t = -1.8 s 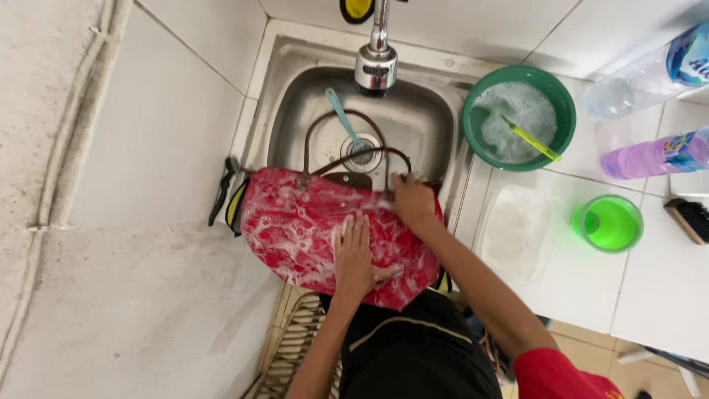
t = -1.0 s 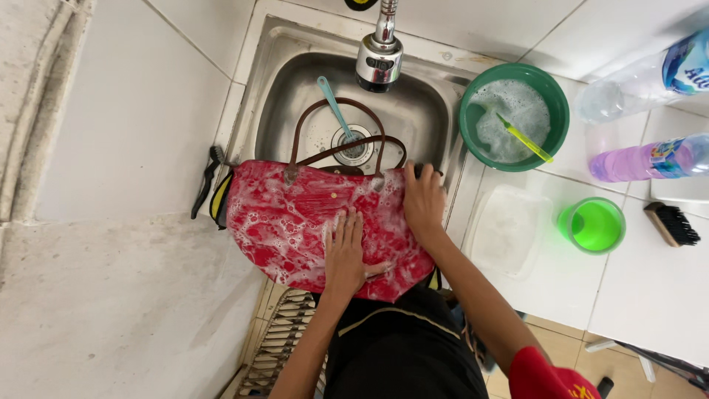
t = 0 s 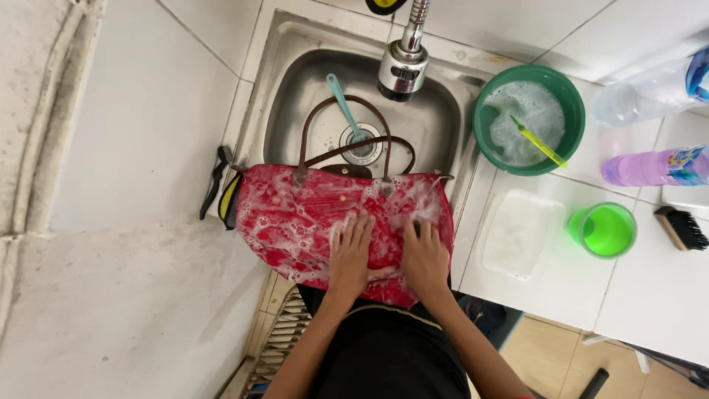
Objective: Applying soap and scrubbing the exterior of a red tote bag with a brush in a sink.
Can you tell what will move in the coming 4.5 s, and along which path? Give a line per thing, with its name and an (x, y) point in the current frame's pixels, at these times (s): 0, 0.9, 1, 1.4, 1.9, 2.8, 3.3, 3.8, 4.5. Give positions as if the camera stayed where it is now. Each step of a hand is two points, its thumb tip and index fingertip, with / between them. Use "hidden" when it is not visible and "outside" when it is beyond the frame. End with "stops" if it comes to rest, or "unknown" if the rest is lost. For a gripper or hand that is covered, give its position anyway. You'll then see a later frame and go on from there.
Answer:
red tote bag with brown handles: (341, 229) (348, 232) (348, 229) (349, 226) (342, 226) (355, 223) (348, 224) (342, 225) (342, 161)
small black scrub brush: (418, 227) (379, 209) (440, 188) (418, 168) (425, 165) (282, 186) (279, 159) (367, 144) (511, 132)
left hand: (395, 274)/(371, 218) (377, 194)/(377, 187) (376, 187)/(379, 184) (371, 176)/(371, 181) (366, 175)/(368, 176) (249, 192)/(236, 195) (250, 165)/(249, 175) (256, 181)/(254, 182) (221, 79)/(226, 83)
right hand: (410, 239)/(407, 221) (371, 219)/(365, 208) (430, 195)/(430, 181) (402, 171)/(409, 159) (417, 173)/(415, 164) (266, 194)/(278, 178) (269, 166)/(281, 147) (340, 144)/(370, 150) (482, 133)/(504, 135)

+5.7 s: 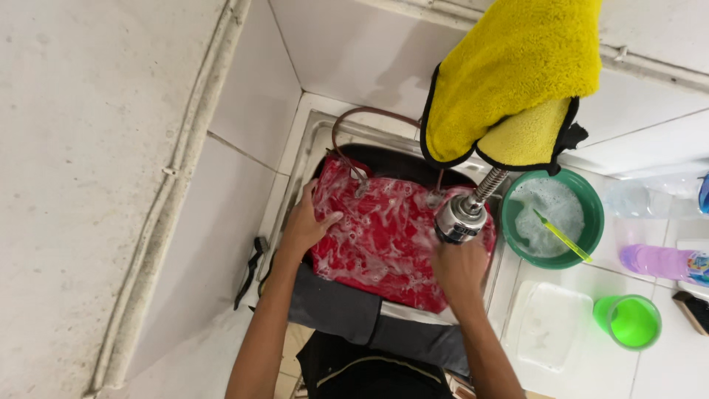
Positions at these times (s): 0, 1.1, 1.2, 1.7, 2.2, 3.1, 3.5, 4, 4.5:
red tote bag with brown handles: (390, 235) (405, 218) (407, 222) (406, 218) (397, 225) (395, 220) stops
small black scrub brush: hidden (338, 190) (339, 176) (328, 231) (329, 197) (339, 170) (345, 159) (342, 173) (339, 249)
left hand: (345, 211)/(319, 181) (329, 179)/(323, 180) (329, 185)/(327, 184) (335, 166)/(335, 164) (336, 152)/(346, 140) (328, 165)/(330, 161) (326, 161)/(331, 156) stops
right hand: (436, 245)/(446, 246) (328, 194)/(343, 187) (347, 159)/(358, 164) (322, 221)/(336, 216) (317, 201)/(337, 198) (331, 166)/(342, 166) (335, 161)/(353, 161) (333, 180)/(352, 172) (329, 254)/(343, 250)

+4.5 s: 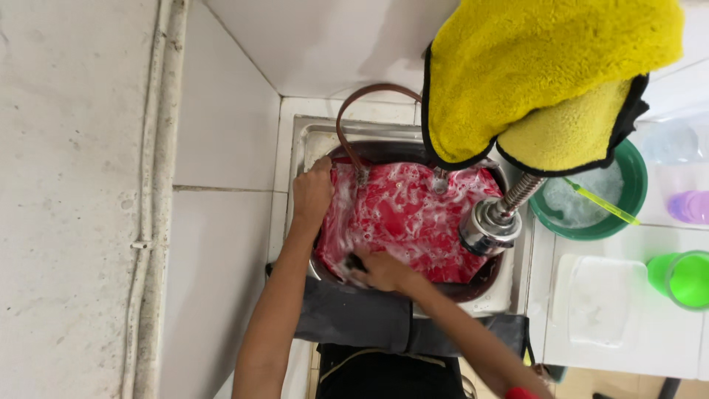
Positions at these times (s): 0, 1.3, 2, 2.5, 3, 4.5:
red tote bag with brown handles: (404, 219) (402, 221) (407, 220) (401, 223) (399, 220) (390, 222)
small black scrub brush: (354, 264) (396, 225) (345, 196) (433, 187) (414, 210) (452, 254)
left hand: (321, 176)/(326, 165) (337, 242)/(344, 196) (339, 247)/(351, 211) (365, 230)/(371, 202) (383, 253)/(402, 200) (410, 252)/(423, 194)
right hand: (345, 273)/(359, 263) (384, 233)/(409, 220) (338, 206)/(354, 188) (427, 187)/(444, 176) (404, 226)/(404, 212) (453, 264)/(456, 254)

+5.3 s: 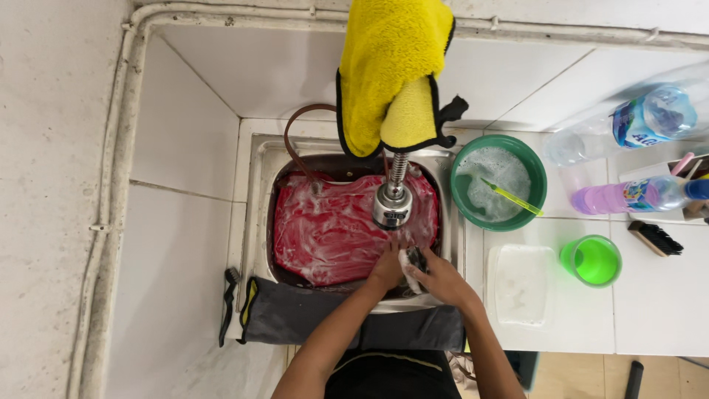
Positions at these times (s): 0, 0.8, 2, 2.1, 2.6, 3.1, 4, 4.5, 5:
red tote bag with brown handles: (349, 227) (358, 234) (360, 259) (361, 257) (362, 253) (362, 255) (324, 260) (334, 264) (329, 260)
small black scrub brush: (413, 264) (442, 264) (414, 299) (420, 302) (396, 205) (425, 218) (369, 271) (372, 210) (369, 258)
left hand: (404, 273)/(406, 250) (381, 244)/(358, 249) (387, 229)/(391, 207) (394, 221)/(392, 206) (356, 255)/(353, 229) (292, 241)/(289, 242) (263, 271)/(244, 264) (332, 322)/(302, 284) (367, 304)/(361, 269)
right hand: (406, 263)/(418, 243) (412, 265)/(434, 258) (396, 319)/(410, 292) (405, 317)/(414, 296) (409, 224)/(399, 191) (411, 217)/(412, 217) (357, 291)/(366, 261) (354, 190)/(360, 194) (356, 282)/(358, 249)

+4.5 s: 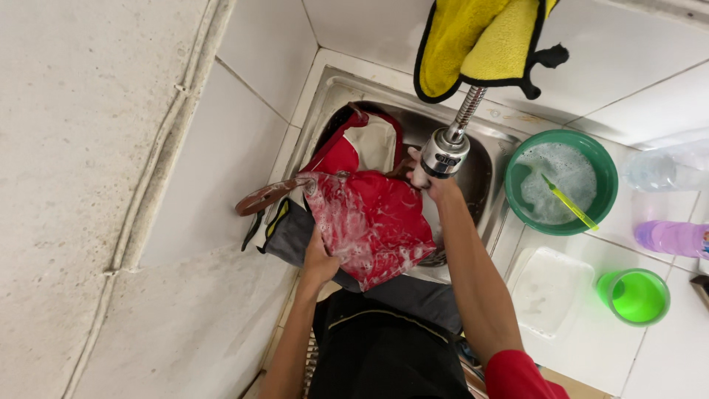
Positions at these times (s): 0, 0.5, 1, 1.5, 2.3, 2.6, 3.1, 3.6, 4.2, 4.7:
small black scrub brush: (418, 172) (401, 213) (455, 238) (541, 290) (356, 241) (387, 226) (339, 214) (345, 168) (356, 207) (343, 181)
left hand: (348, 258)/(332, 216) (385, 254)/(390, 219) (380, 296)/(389, 253) (361, 271)/(355, 276) (346, 257)/(351, 261) (351, 259)/(351, 267) (325, 217)/(328, 214) (324, 213)/(326, 217) (339, 205)/(318, 193) (326, 218)/(321, 194)
right hand: (407, 146)/(412, 154) (381, 231)/(393, 203) (424, 241)/(459, 228) (528, 290)/(551, 293) (349, 251)/(360, 232) (377, 234)/(393, 222) (328, 221)/(340, 210) (336, 162)/(352, 163) (347, 218)/(365, 203) (340, 186)/(352, 174)

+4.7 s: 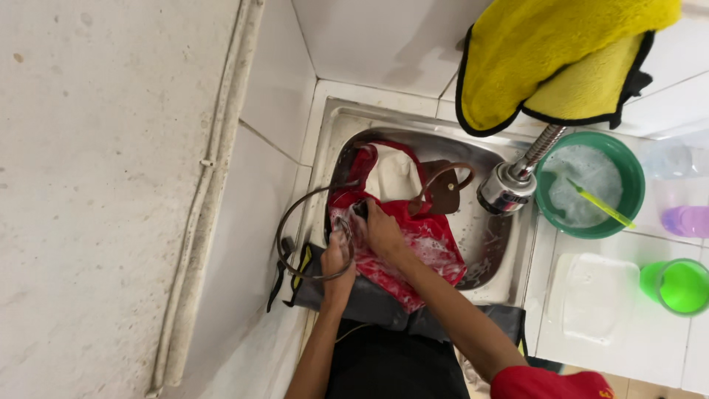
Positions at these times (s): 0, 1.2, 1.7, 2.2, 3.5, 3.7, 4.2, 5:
small black scrub brush: (360, 211) (386, 274) (370, 226) (395, 215) (437, 280) (410, 297) (396, 300) (390, 278)
left hand: (349, 254)/(340, 229) (344, 236)/(344, 225) (344, 235)/(344, 228) (363, 257)/(352, 233) (404, 291)/(409, 315) (389, 290)/(394, 311) (388, 296)/(391, 316) (392, 297)/(387, 319)
right hand: (358, 217)/(367, 202) (378, 284)/(395, 271) (363, 238)/(375, 221) (396, 224)/(407, 210) (436, 296)/(427, 274) (409, 314)/(397, 286) (400, 319)/(385, 292) (388, 294)/(379, 274)

